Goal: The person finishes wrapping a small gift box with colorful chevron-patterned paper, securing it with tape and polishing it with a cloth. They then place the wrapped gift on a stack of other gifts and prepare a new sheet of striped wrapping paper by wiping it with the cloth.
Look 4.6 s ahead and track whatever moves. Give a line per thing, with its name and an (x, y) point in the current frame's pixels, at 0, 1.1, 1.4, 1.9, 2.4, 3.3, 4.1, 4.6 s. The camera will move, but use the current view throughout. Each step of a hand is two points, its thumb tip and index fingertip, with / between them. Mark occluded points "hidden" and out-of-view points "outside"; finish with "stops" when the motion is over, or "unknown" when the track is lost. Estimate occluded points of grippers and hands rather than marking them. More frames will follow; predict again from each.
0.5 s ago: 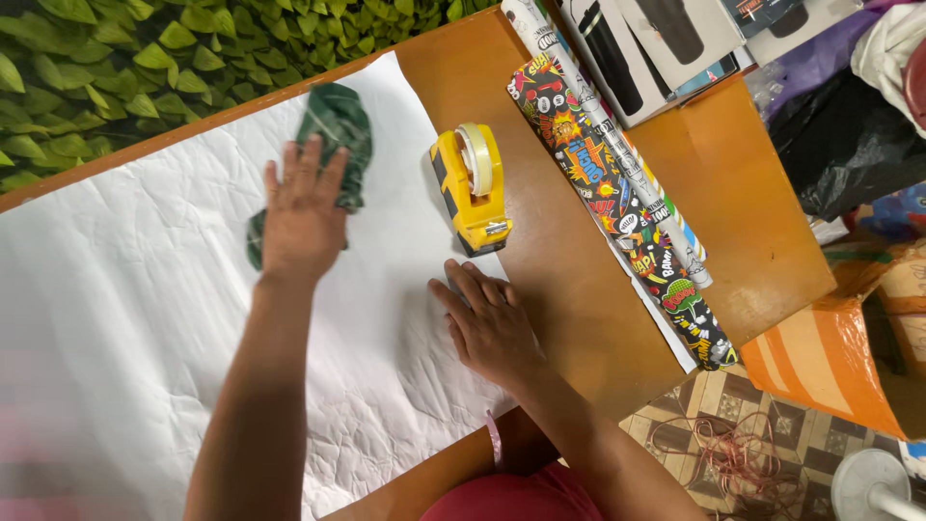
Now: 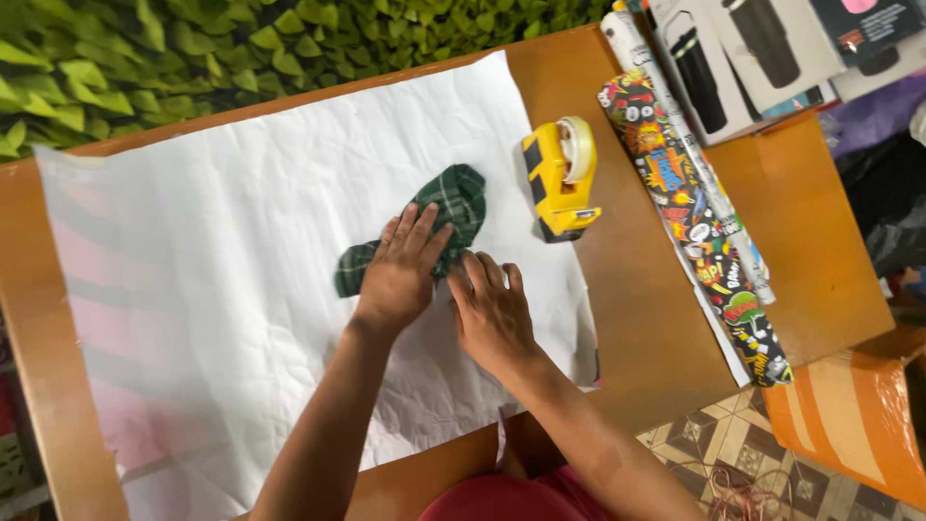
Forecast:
green plaid cloth: (420, 229) (94, 347) (301, 371) (111, 415) (342, 384) (528, 320) (606, 295) (621, 288)
left hand: (414, 252)/(434, 218) (121, 364)/(105, 317) (319, 392)/(336, 353) (149, 399)/(117, 356) (318, 420)/(292, 376) (459, 406)/(428, 353) (453, 421)/(421, 368) (454, 412)/(418, 366)
right hand: (456, 301)/(451, 267) (379, 349)/(367, 313) (389, 346)/(385, 314) (396, 357)/(388, 323) (330, 429)/(312, 390) (513, 354)/(513, 324) (595, 322)/(594, 298) (613, 311)/(609, 287)

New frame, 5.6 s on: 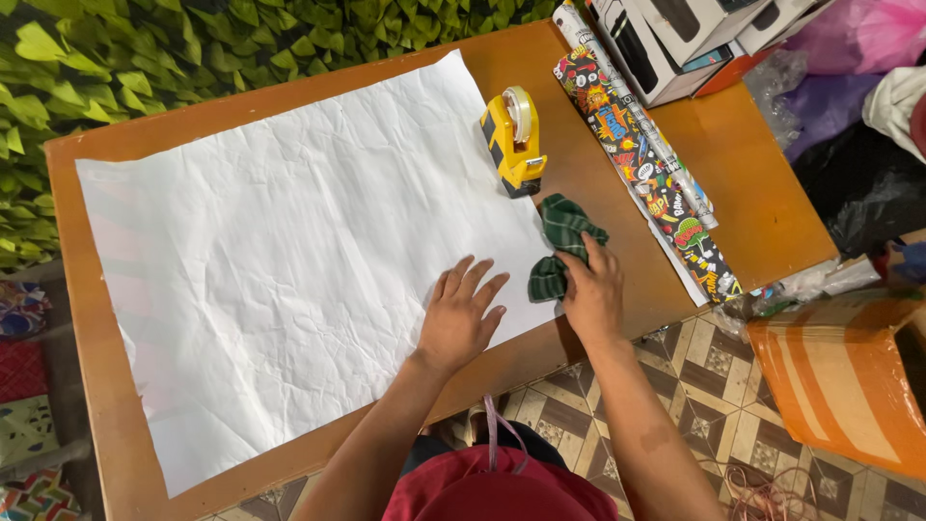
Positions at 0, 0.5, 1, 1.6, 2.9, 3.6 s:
green plaid cloth: (566, 249) (532, 249) (581, 250) (581, 250) (581, 250) (556, 262)
black box with pink beverage cup picture: (709, 14) (709, 14) (709, 14) (709, 14) (406, 171) (392, 255)
left hand: (500, 311)/(504, 282) (493, 306)/(491, 283) (642, 218)/(650, 194) (680, 163)/(681, 135) (437, 242)/(371, 205) (359, 308)/(334, 279)
right hand: (571, 275)/(562, 255) (535, 276)/(525, 253) (724, 163)/(765, 122) (686, 75)/(732, 14) (506, 278)/(525, 243) (541, 258)/(547, 227)

